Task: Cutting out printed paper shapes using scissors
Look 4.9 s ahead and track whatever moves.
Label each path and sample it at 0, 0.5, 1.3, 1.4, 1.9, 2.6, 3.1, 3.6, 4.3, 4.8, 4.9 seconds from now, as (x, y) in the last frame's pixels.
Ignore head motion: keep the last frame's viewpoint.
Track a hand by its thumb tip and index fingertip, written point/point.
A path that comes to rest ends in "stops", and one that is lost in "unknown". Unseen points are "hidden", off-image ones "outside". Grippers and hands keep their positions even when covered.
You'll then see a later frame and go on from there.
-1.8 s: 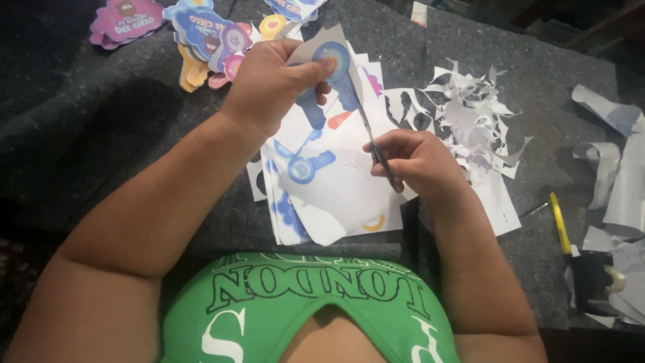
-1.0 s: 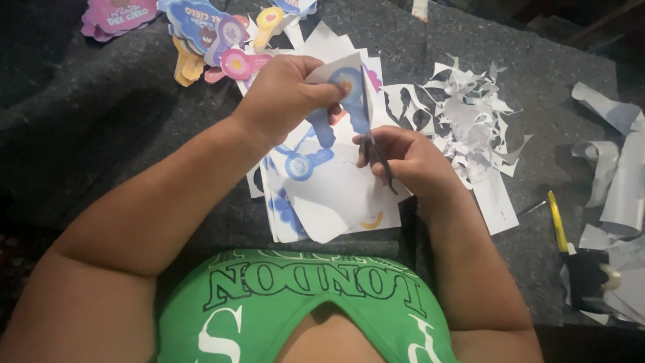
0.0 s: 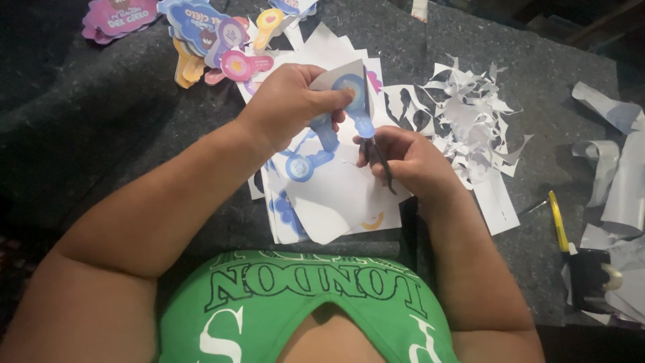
black-handled scissors: (370, 136) (373, 141) (374, 130) (373, 130) (374, 135) (374, 124) stops
blue double-key paper cutout: (341, 99) (345, 103) (347, 110) (347, 110) (345, 104) (338, 89) (336, 87) (331, 80) (326, 68) (325, 64) (329, 60)
left hand: (355, 95)/(347, 100) (358, 99)/(354, 106) (368, 108)/(363, 102) (364, 106)/(361, 102) (364, 98)/(362, 96) (350, 85)/(348, 94) (349, 83)/(345, 93) (345, 77)/(339, 84) (332, 59)/(331, 70) (329, 53)/(331, 61) (326, 49)/(330, 64)

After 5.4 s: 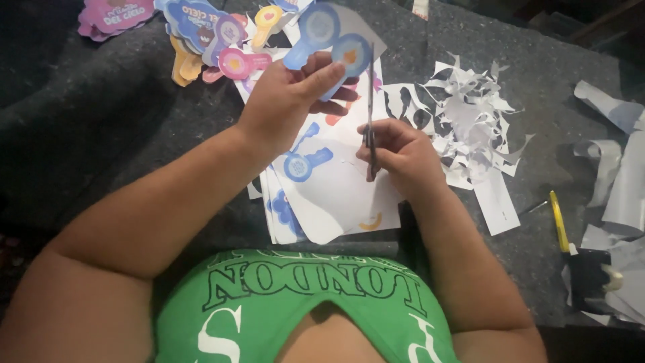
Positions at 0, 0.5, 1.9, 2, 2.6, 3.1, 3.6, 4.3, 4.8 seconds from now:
blue double-key paper cutout: (331, 48) (333, 71) (338, 70) (338, 69) (339, 66) (341, 59) (341, 54) (342, 57) (352, 72)
left hand: (341, 69)/(345, 74) (350, 82)/(353, 93) (347, 85)/(348, 97) (347, 84)/(350, 96) (346, 80)/(347, 91) (343, 75)/(346, 84) (339, 68)/(337, 75) (348, 82)/(353, 97) (357, 96)/(358, 114)

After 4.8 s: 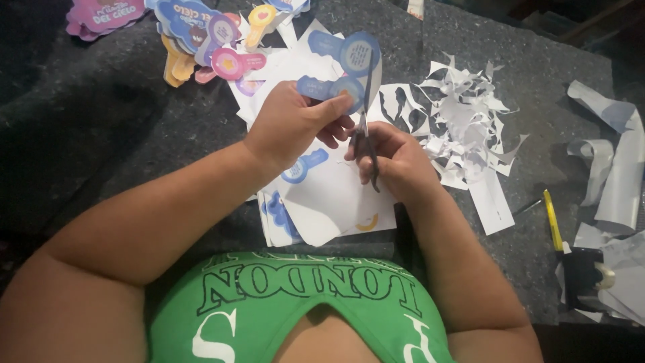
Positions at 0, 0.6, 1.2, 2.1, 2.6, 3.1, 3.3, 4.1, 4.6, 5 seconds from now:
blue double-key paper cutout: (346, 73) (349, 68) (353, 66) (359, 70) (361, 75) (361, 76) (361, 75) (354, 100) (363, 99) (364, 100)
left hand: (350, 97)/(352, 115) (348, 93)/(348, 110) (343, 88)/(344, 104) (348, 91)/(338, 109) (346, 96)/(346, 112) (346, 96)/(345, 111) (347, 95)/(346, 106) (348, 100)/(345, 100) (362, 114)/(361, 109) (360, 118)/(359, 108)
right hand: (359, 164)/(349, 137) (363, 164)/(355, 141) (366, 164)/(359, 145) (365, 164)/(355, 138) (365, 163)/(360, 140) (366, 163)/(361, 143) (366, 163)/(362, 144) (366, 171)/(351, 141) (365, 166)/(362, 147) (362, 165)/(359, 143)

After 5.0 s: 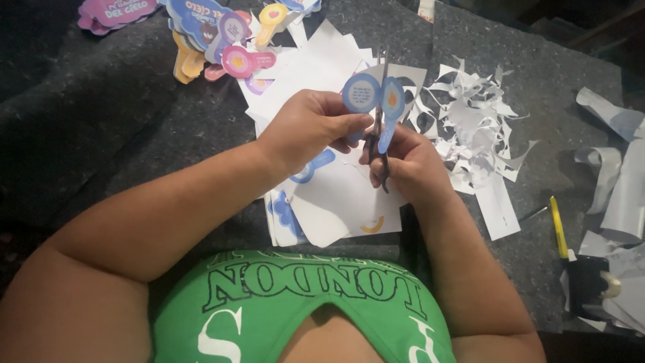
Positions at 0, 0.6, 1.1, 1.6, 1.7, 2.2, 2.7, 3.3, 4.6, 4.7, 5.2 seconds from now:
blue double-key paper cutout: (375, 101) (378, 99) (379, 95) (373, 92) (372, 92) (369, 90) (364, 88) (357, 85) (357, 110) stops
left hand: (371, 119)/(369, 108) (368, 113)/(367, 109) (364, 101)/(364, 106) (355, 90)/(359, 97) (356, 89)/(358, 97) (353, 85)/(356, 91) (351, 79)/(353, 86) (346, 71)/(347, 80) (352, 95)/(348, 106) stops

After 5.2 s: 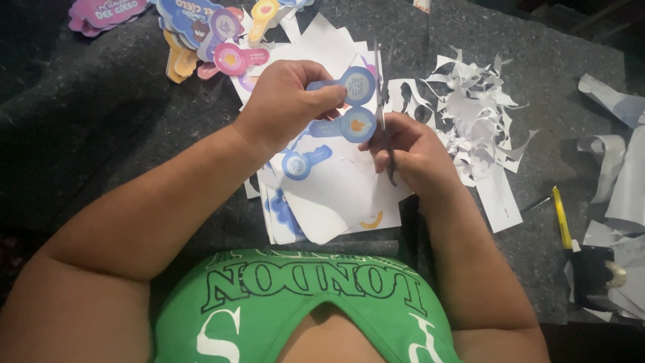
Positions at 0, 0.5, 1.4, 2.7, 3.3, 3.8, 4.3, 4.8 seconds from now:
black-handled scissors: (381, 117) (380, 117) (378, 112) (377, 115) (376, 115) (396, 103) (416, 95) (417, 93)
blue double-key paper cutout: (352, 106) (353, 107) (349, 101) (345, 106) (344, 104) (347, 99) (362, 115) (364, 117)
left hand: (345, 91)/(342, 101) (345, 94)/(342, 103) (345, 87)/(340, 93) (345, 89)/(339, 94) (344, 86)/(336, 92) (344, 79)/(342, 87) (351, 86)/(359, 107) (373, 139)/(374, 100)
right hand: (377, 161)/(367, 137) (369, 156)/(365, 129) (370, 154)/(367, 132) (372, 157)/(366, 129) (371, 156)/(365, 130) (377, 135)/(378, 108) (381, 123)/(400, 92) (383, 124)/(404, 91)

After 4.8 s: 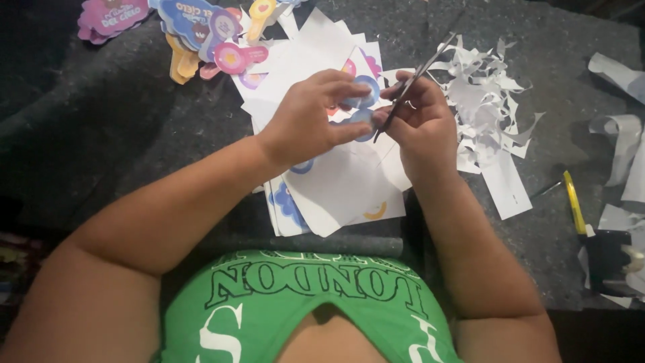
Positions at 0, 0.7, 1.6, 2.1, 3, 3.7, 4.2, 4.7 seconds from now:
black-handled scissors: (412, 81) (413, 87) (386, 70) (410, 68) (394, 67) (406, 65) (415, 68) (443, 73)
blue double-key paper cutout: (360, 108) (360, 118) (347, 111) (342, 102) (353, 102) hidden hidden hidden
left hand: (370, 129)/(368, 91) (372, 122)/(371, 113) (351, 94)/(353, 96) (342, 80)/(341, 88) (346, 107)/(346, 101) unknown
right hand: (379, 115)/(399, 80) (375, 118)/(403, 83) (359, 107)/(382, 69) (372, 99)/(395, 65) (366, 101)/(382, 69) (380, 96)/(396, 68) (389, 99)/(406, 72) (433, 84)/(449, 58)

